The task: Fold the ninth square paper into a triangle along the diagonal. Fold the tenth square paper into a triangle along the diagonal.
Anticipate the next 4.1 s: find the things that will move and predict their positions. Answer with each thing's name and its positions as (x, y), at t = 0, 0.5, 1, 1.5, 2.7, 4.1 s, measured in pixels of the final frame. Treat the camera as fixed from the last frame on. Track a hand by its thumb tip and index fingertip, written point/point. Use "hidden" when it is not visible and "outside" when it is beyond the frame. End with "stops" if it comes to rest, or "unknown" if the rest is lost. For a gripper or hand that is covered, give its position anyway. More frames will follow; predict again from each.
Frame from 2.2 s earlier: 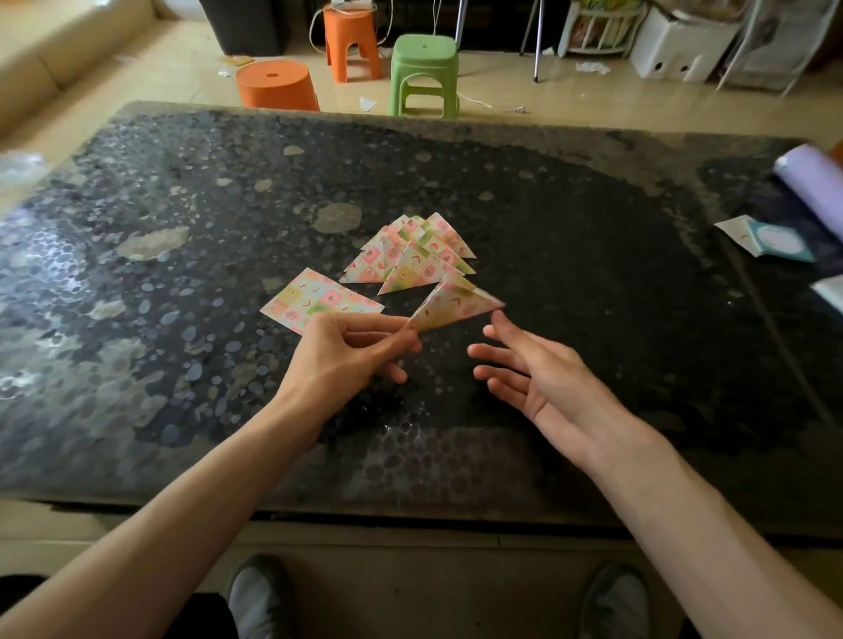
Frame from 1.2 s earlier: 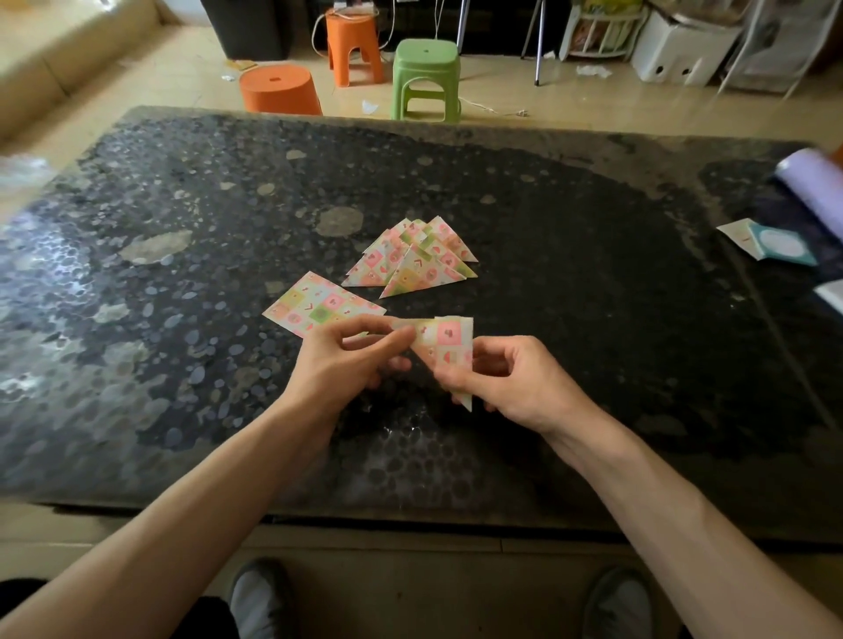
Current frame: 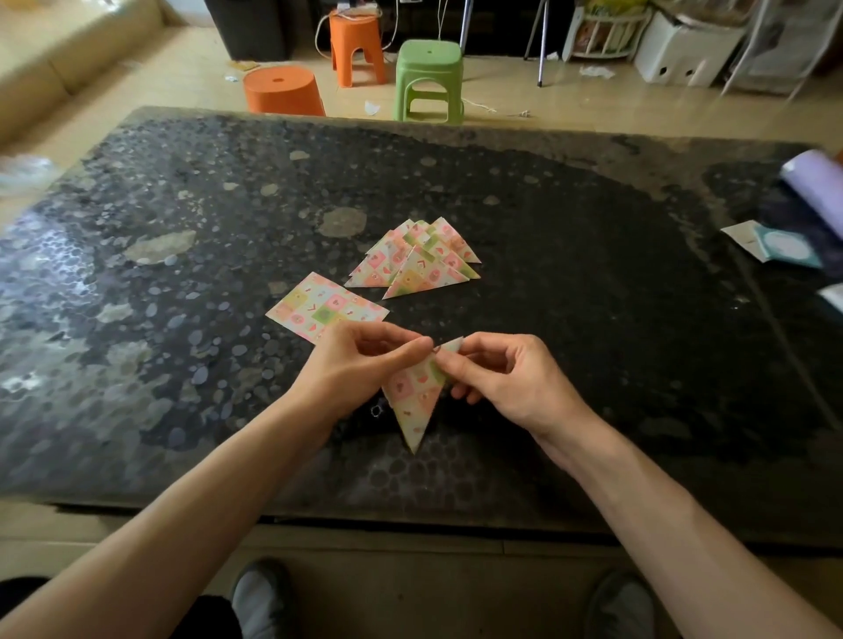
pink floral folded paper triangle: (416, 390) (405, 381) (429, 266) (436, 272) stops
pink floral paper sheet with white back: (325, 312) (325, 312) (324, 312) (361, 345) (409, 389) (452, 388)
left hand: (428, 340)/(428, 344) (417, 349)/(422, 346) (373, 351)/(341, 295) (397, 379)/(383, 330) (420, 411)/(411, 321) (417, 410)/(418, 408)
right hand: (442, 355)/(438, 359) (448, 346)/(446, 345) (479, 268)/(478, 265) (474, 295)/(480, 276) (415, 427)/(441, 325) (445, 437)/(443, 413)

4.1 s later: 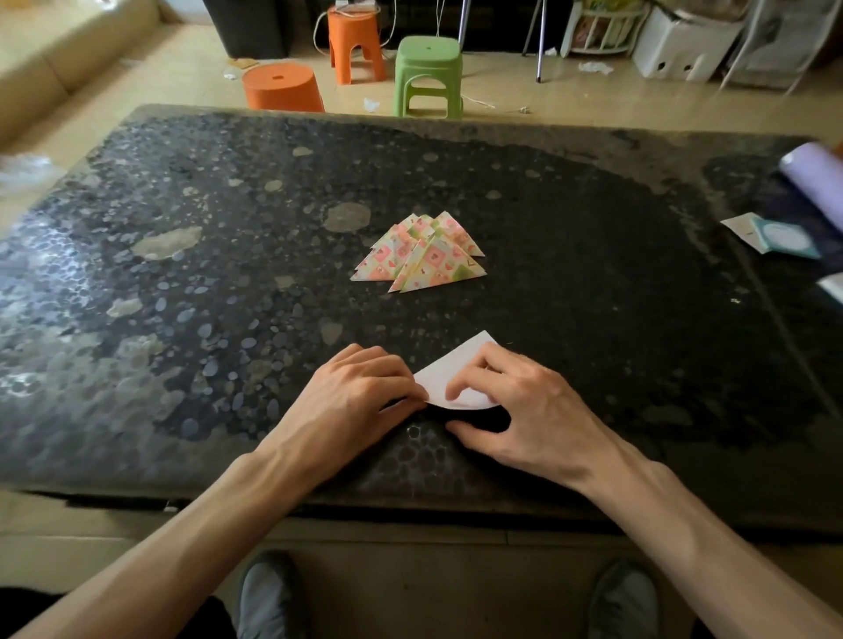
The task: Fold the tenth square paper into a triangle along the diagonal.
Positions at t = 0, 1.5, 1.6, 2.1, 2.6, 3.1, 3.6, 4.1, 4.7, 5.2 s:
left hand: (426, 398)/(426, 397) (433, 378)/(407, 389) (434, 379)/(407, 389) (433, 379)/(407, 384) (423, 386)/(414, 382) (425, 387)/(428, 377) (417, 388)/(415, 367) (420, 377)/(418, 367) (425, 384)/(425, 374) (411, 377)/(430, 378)
right hand: (453, 424)/(451, 401) (462, 367)/(482, 369) (461, 367)/(482, 366) (463, 367)/(478, 367) (464, 367)/(477, 366) (463, 368)/(474, 366) (462, 368)/(470, 363) stops

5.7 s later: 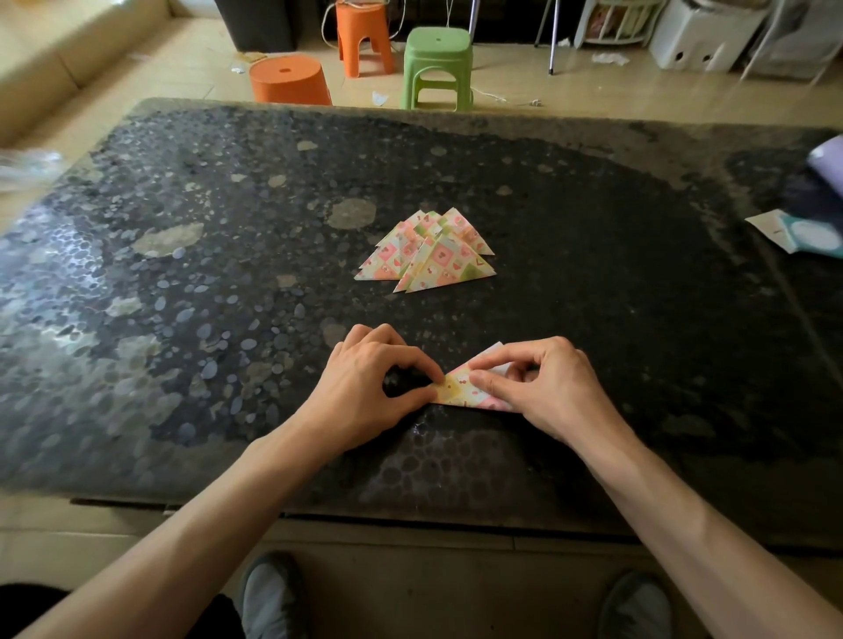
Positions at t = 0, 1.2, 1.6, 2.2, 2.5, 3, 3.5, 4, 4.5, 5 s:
left hand: (442, 390)/(446, 374) (446, 392)/(446, 371) (448, 394)/(446, 372) (441, 390)/(445, 371) (436, 385)/(444, 372) (435, 389)/(444, 373) (445, 390)/(443, 373) (442, 388)/(458, 376) (450, 390)/(468, 383) (464, 401)/(477, 390)
right hand: (472, 374)/(475, 367) (430, 403)/(479, 377) (431, 404)/(473, 377) (431, 399)/(476, 371) (429, 399)/(476, 369) (423, 399)/(478, 369) (438, 401)/(475, 368) (452, 401)/(473, 368) (465, 400)/(477, 367) (488, 403)/(485, 364)

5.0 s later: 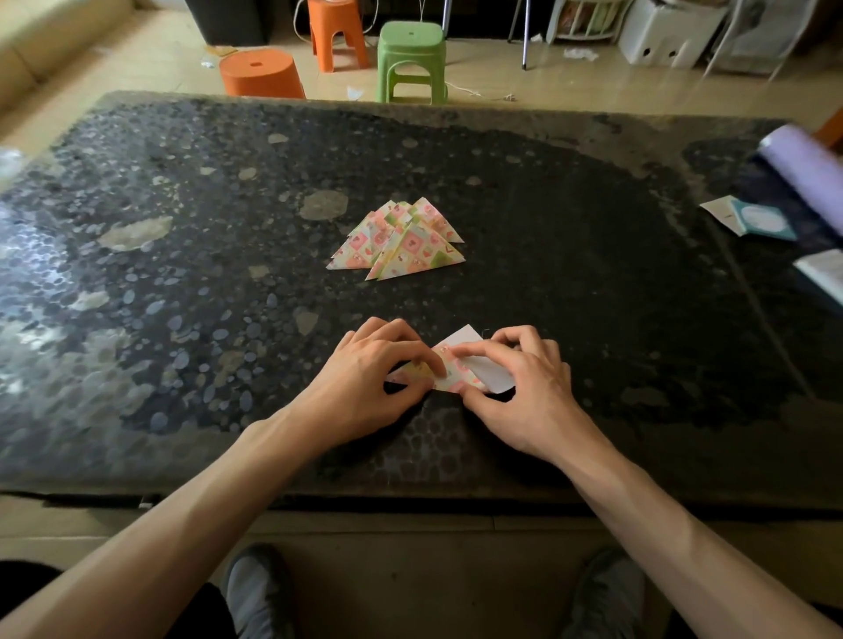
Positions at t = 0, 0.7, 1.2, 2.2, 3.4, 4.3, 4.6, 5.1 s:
left hand: (433, 381)/(446, 370) (453, 375)/(443, 370) (430, 376)/(417, 366) (393, 327)/(401, 320) (433, 383)/(434, 372) (444, 392)/(435, 375) stops
right hand: (457, 382)/(454, 346) (485, 393)/(474, 330) (493, 399)/(476, 330) (447, 399)/(463, 322) (449, 394)/(445, 385) (449, 380)/(460, 381) (447, 379)/(460, 378) (446, 375)/(456, 373)

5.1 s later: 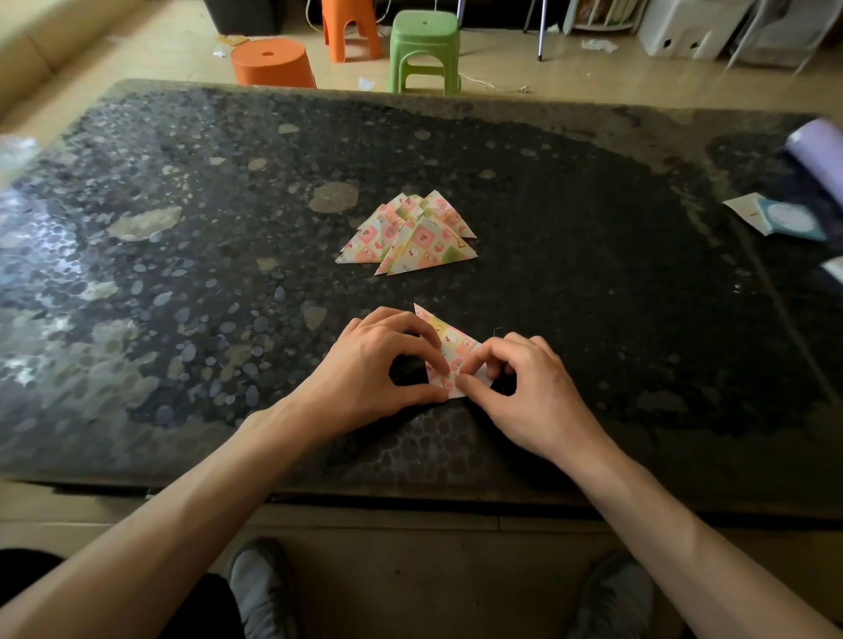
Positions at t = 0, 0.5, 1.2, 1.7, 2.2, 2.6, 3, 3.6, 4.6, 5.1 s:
left hand: (450, 391)/(447, 371) (448, 390)/(447, 378) (451, 392)/(450, 382) (445, 392)/(450, 382) (444, 391)/(447, 381) (445, 392)/(446, 384) (452, 391)/(448, 384) (455, 390)/(448, 385) (453, 388)/(444, 343) (444, 386)/(443, 307)
right hand: (456, 374)/(466, 372) (456, 373)/(462, 370) (452, 376)/(465, 376) (438, 390)/(461, 376) (441, 392)/(468, 363) (447, 391)/(470, 356) (457, 386)/(468, 351) (467, 384)/(468, 348) (442, 382)/(466, 345) (472, 388)/(471, 344)

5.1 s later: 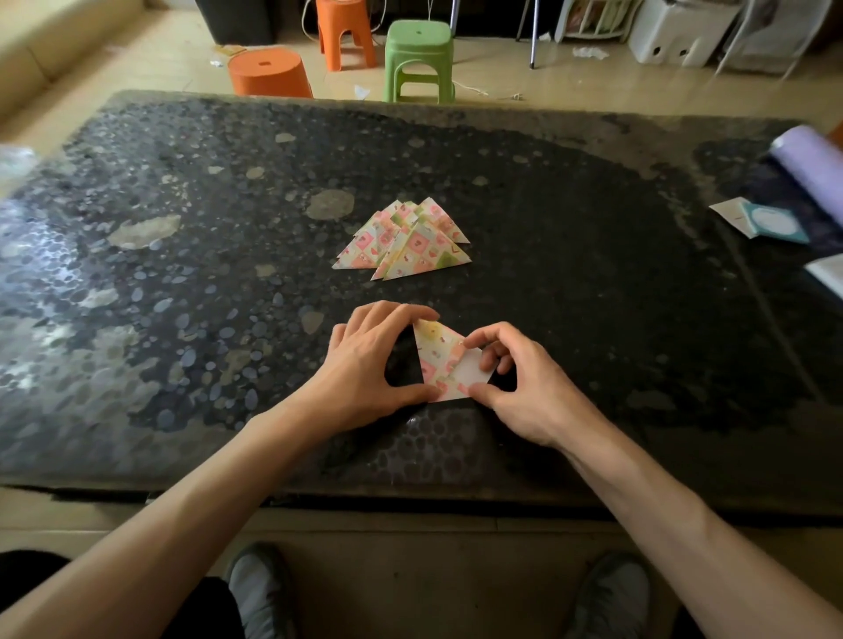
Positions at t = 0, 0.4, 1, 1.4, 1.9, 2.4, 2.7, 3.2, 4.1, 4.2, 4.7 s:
pink floral paper sheet with white back: (449, 361) (449, 356) (429, 352) (427, 357) (426, 351) (425, 356) (424, 350) stops
left hand: (439, 388)/(437, 310) (458, 387)/(432, 290) (399, 354)/(429, 273) (406, 339)/(405, 270) (403, 344)/(427, 312) (416, 400)/(419, 380) (407, 388)/(409, 384) (409, 372)/(401, 375) (406, 362)/(393, 368) (407, 364)/(392, 370) (409, 368)/(388, 377)
right hand: (467, 389)/(465, 346) (473, 369)/(471, 328) (467, 380)/(456, 369) (414, 436)/(414, 363) (448, 391)/(429, 376) (446, 396)/(434, 383) (446, 388)/(443, 385) (449, 363)/(462, 372) (443, 354)/(466, 369) stops

